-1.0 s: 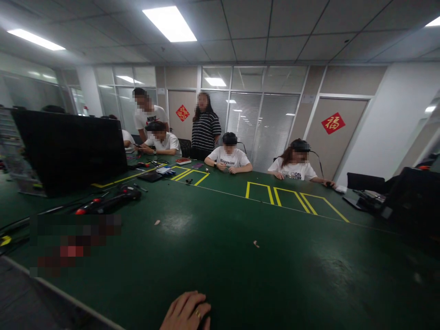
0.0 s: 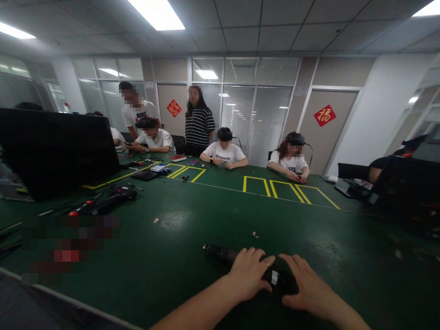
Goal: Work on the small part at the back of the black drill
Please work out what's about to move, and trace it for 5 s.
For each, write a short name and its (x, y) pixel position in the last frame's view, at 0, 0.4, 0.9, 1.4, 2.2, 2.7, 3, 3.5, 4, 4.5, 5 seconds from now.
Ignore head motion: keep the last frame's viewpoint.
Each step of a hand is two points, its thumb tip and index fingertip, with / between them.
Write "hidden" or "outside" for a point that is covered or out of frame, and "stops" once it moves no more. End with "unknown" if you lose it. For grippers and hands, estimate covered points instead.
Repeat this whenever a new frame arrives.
black electric drill: (249, 265) (239, 261) (235, 258) (235, 257) (233, 258) stops
small dark wire loop: hidden hidden hidden (301, 268) (277, 269) (271, 272) stops
left hand: (275, 294)/(275, 257) (266, 281)/(269, 257) (268, 274)/(267, 264) (269, 276)/(268, 270) (270, 276)/(268, 268) (267, 275)/(268, 267) (269, 276)/(268, 271) (268, 275)/(267, 270) (267, 277)/(266, 272) (268, 276)/(266, 267) (266, 267)/(264, 268)
right hand: (288, 298)/(277, 264) (285, 272)/(283, 274) (298, 281)/(311, 296) (305, 266)/(298, 260) (280, 267)/(277, 274) (274, 273)/(270, 279) (274, 271)/(269, 279) (272, 271)/(268, 277) (273, 273)/(269, 281) (274, 274)/(270, 278) (269, 277)/(270, 279)

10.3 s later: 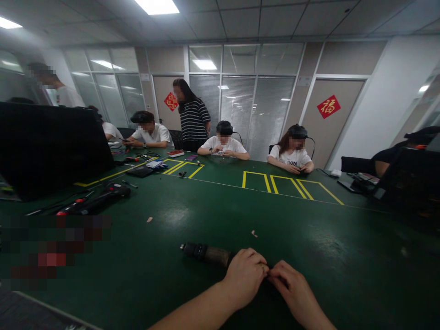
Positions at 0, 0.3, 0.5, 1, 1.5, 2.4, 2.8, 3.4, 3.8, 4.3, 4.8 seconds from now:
left hand: (267, 273)/(267, 277) (266, 274)/(266, 271) (267, 277)/(267, 276) (267, 276)/(267, 273) (267, 275)/(266, 273) (267, 273)/(267, 271) (267, 275)/(266, 272) (265, 275)/(266, 271) (268, 278)/(267, 270) (265, 272)/(267, 265) (265, 272)/(267, 266)

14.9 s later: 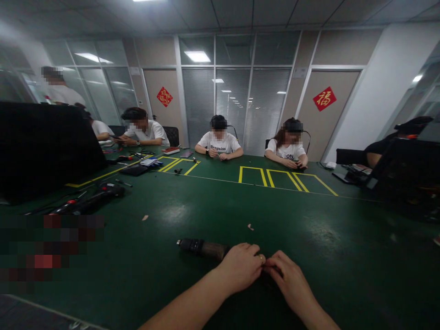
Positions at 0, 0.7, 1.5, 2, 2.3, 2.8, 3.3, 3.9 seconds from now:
left hand: (262, 268)/(260, 266) (262, 266)/(261, 263) (262, 257)/(260, 252) (259, 257)/(259, 252) stops
right hand: (268, 266)/(265, 272) (270, 265)/(265, 268) (266, 254)/(264, 258) (266, 253)/(264, 257) (264, 255)/(263, 259) stops

